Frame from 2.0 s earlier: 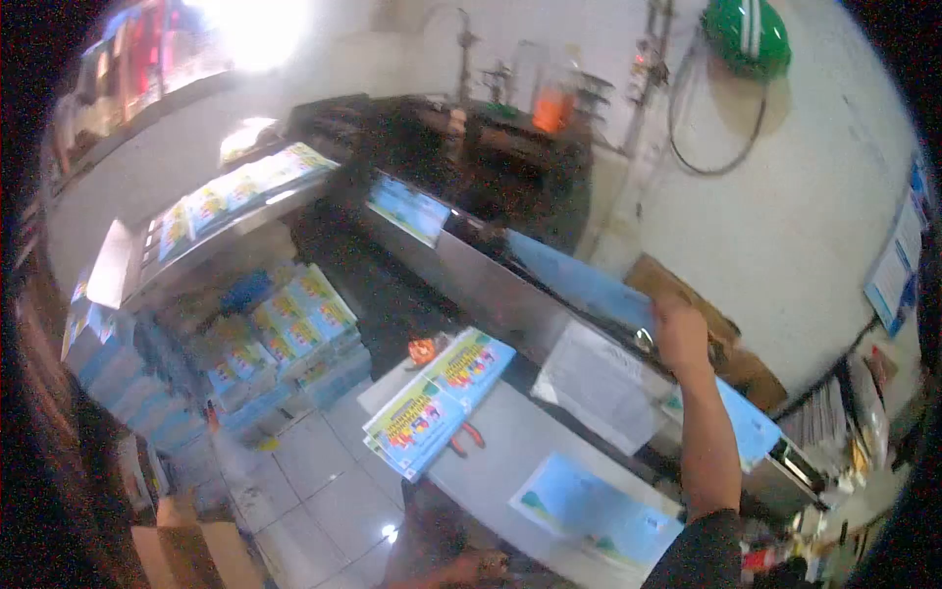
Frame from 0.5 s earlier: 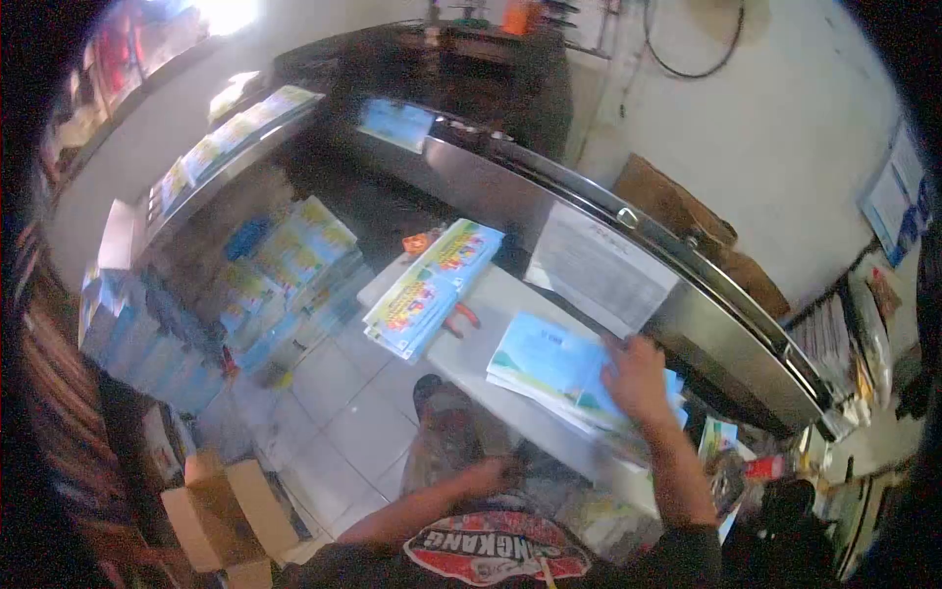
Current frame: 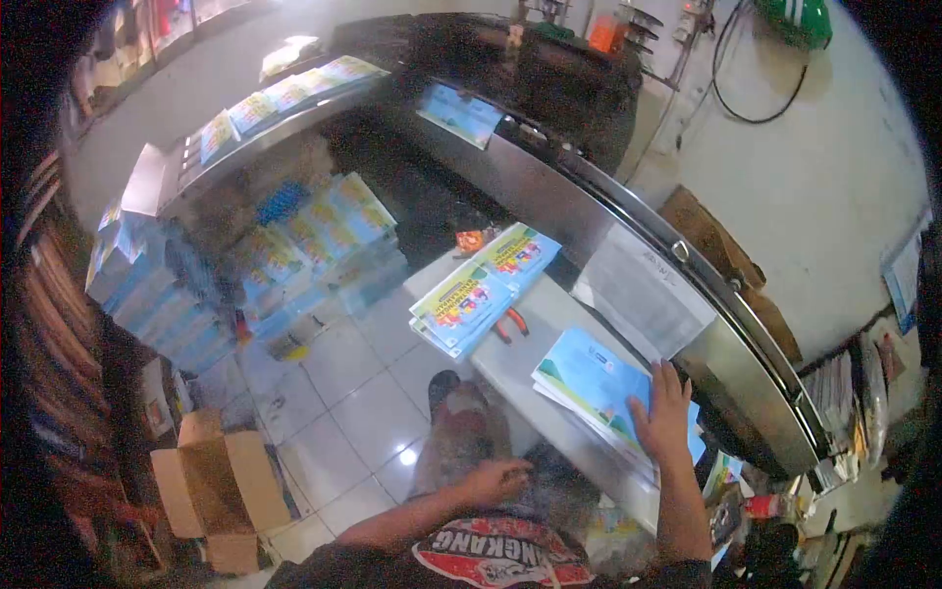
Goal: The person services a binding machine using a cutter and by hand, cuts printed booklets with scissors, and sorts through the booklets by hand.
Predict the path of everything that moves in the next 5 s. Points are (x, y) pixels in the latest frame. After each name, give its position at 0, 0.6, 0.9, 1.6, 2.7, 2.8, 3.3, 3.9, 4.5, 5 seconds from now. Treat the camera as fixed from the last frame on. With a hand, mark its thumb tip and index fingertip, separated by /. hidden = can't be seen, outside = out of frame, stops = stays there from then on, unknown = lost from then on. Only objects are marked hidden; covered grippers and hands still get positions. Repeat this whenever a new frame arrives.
orange-handled cutter pliers: (509, 321) hidden hidden (586, 159) (515, 91) (510, 90) (525, 84) (523, 91) (516, 90) (513, 92)
left hand: (523, 478)/(525, 469) (464, 361)/(461, 309) (462, 360)/(466, 314) (448, 272)/(436, 248) (449, 247)/(439, 239) stops
right hand: (632, 401)/(659, 364) (492, 333)/(513, 301) (508, 328)/(516, 294) (593, 179)/(597, 163) (519, 97)/(528, 95) (516, 98)/(525, 95) (535, 94)/(541, 88) (528, 97)/(539, 93) (519, 97)/(531, 95) (518, 101)/(529, 99)

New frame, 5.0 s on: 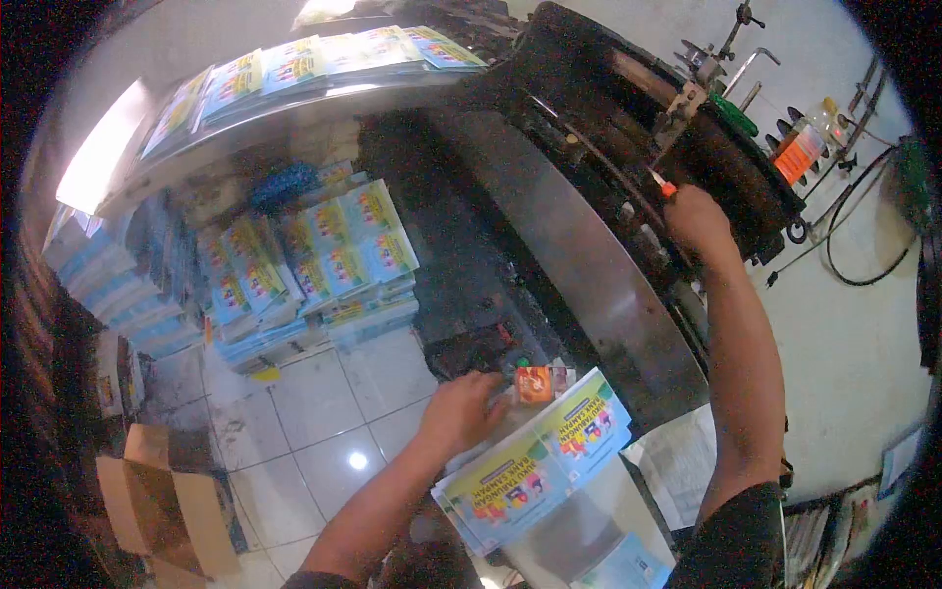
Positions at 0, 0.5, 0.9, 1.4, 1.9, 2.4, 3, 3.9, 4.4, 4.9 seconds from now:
orange-handled cutter pliers: (667, 188) (664, 196) (653, 203) (659, 209) (658, 182) (654, 181) (676, 198) (671, 190) (667, 181) (665, 182)
left hand: (503, 403)/(498, 381) (514, 398)/(505, 375) (590, 224)/(577, 214) (611, 172)/(607, 174) (621, 192)/(630, 189) (613, 199)/(617, 197) (405, 475)/(391, 436) (486, 517)/(473, 491) (479, 514)/(465, 490) (462, 519)/(447, 499)
right hand: (673, 210)/(683, 208) (675, 215)/(678, 208) (666, 222)/(668, 213) (672, 231)/(668, 220) (660, 205)/(664, 189) (652, 199)/(665, 189) (685, 219)/(686, 202) (684, 200)/(689, 191) (676, 190)/(683, 187) (676, 190)/(682, 185)

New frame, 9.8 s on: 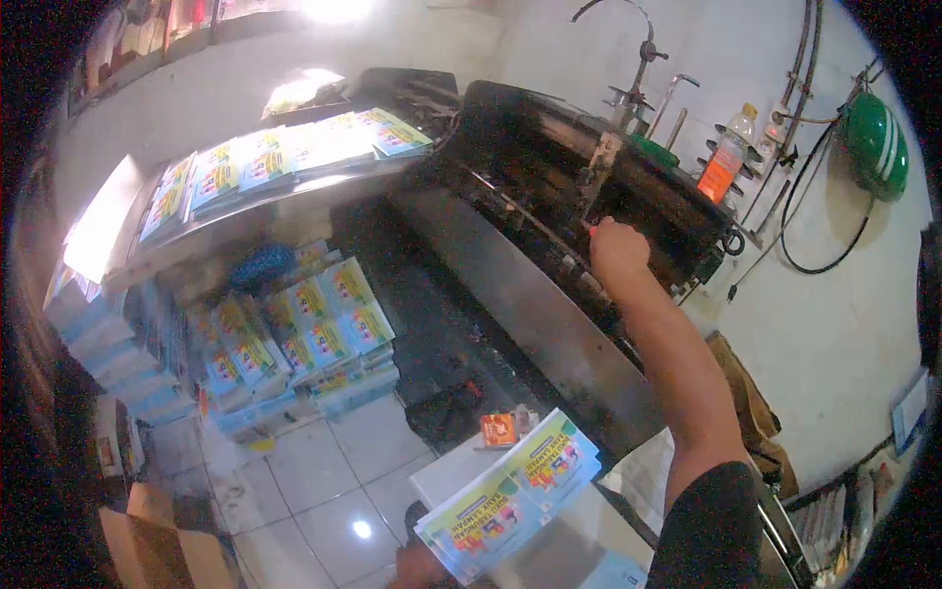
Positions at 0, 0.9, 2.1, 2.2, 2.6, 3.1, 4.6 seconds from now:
orange-handled cutter pliers: (592, 231) hidden hidden hidden hidden (587, 231) (627, 241)
left hand: (455, 550)/(444, 533) (451, 559)/(442, 541) (449, 564)/(437, 547) (450, 564)/(436, 548) (449, 561)/(430, 549) (447, 558)/(434, 543) (446, 568)/(439, 563)
right hand: (602, 236)/(610, 235) (598, 240)/(603, 235) (594, 235)/(605, 240) (594, 236)/(605, 242) (598, 242)/(602, 244) (599, 241)/(607, 238) (637, 256)/(644, 251)

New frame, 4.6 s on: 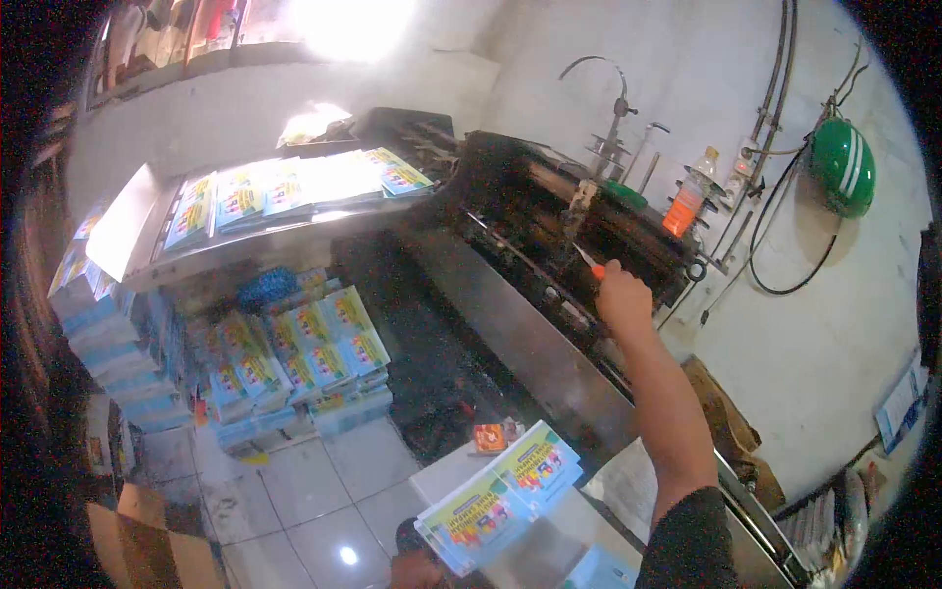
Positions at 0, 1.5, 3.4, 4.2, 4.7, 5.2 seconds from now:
orange-handled cutter pliers: (598, 271) (581, 525) (588, 521) stops
right hand: (606, 283)/(613, 279) (589, 537)/(588, 525) unknown

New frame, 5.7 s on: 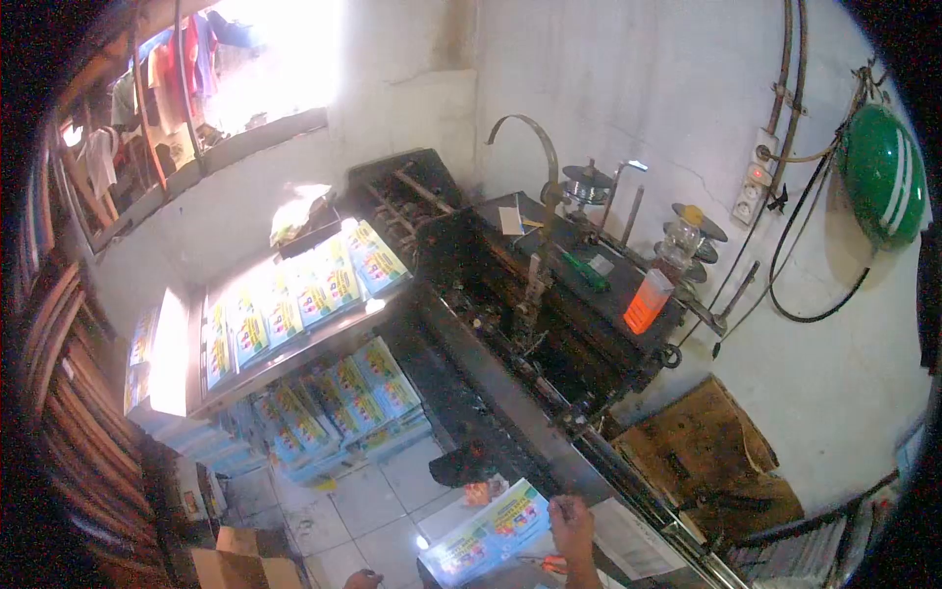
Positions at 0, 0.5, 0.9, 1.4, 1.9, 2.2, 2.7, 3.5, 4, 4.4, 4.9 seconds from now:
left hand: (384, 576)/(373, 575) (385, 579)/(377, 582) (385, 584)/(383, 576) (393, 585)/(384, 577) (385, 583)/(374, 579) (379, 582)/(367, 579) (353, 543)/(348, 543) (358, 444)/(358, 438) (398, 202)/(408, 198) (448, 155)/(459, 155) (482, 116)/(493, 110)
right hand: (550, 507)/(557, 503) (542, 510)/(545, 507) (534, 511)/(537, 509) (530, 512)/(535, 509) (520, 512)/(528, 507) (516, 513)/(522, 506) (555, 546)/(565, 537) (612, 536)/(617, 529) (575, 441)/(581, 434) (497, 459)/(522, 457) (482, 425)/(504, 427)

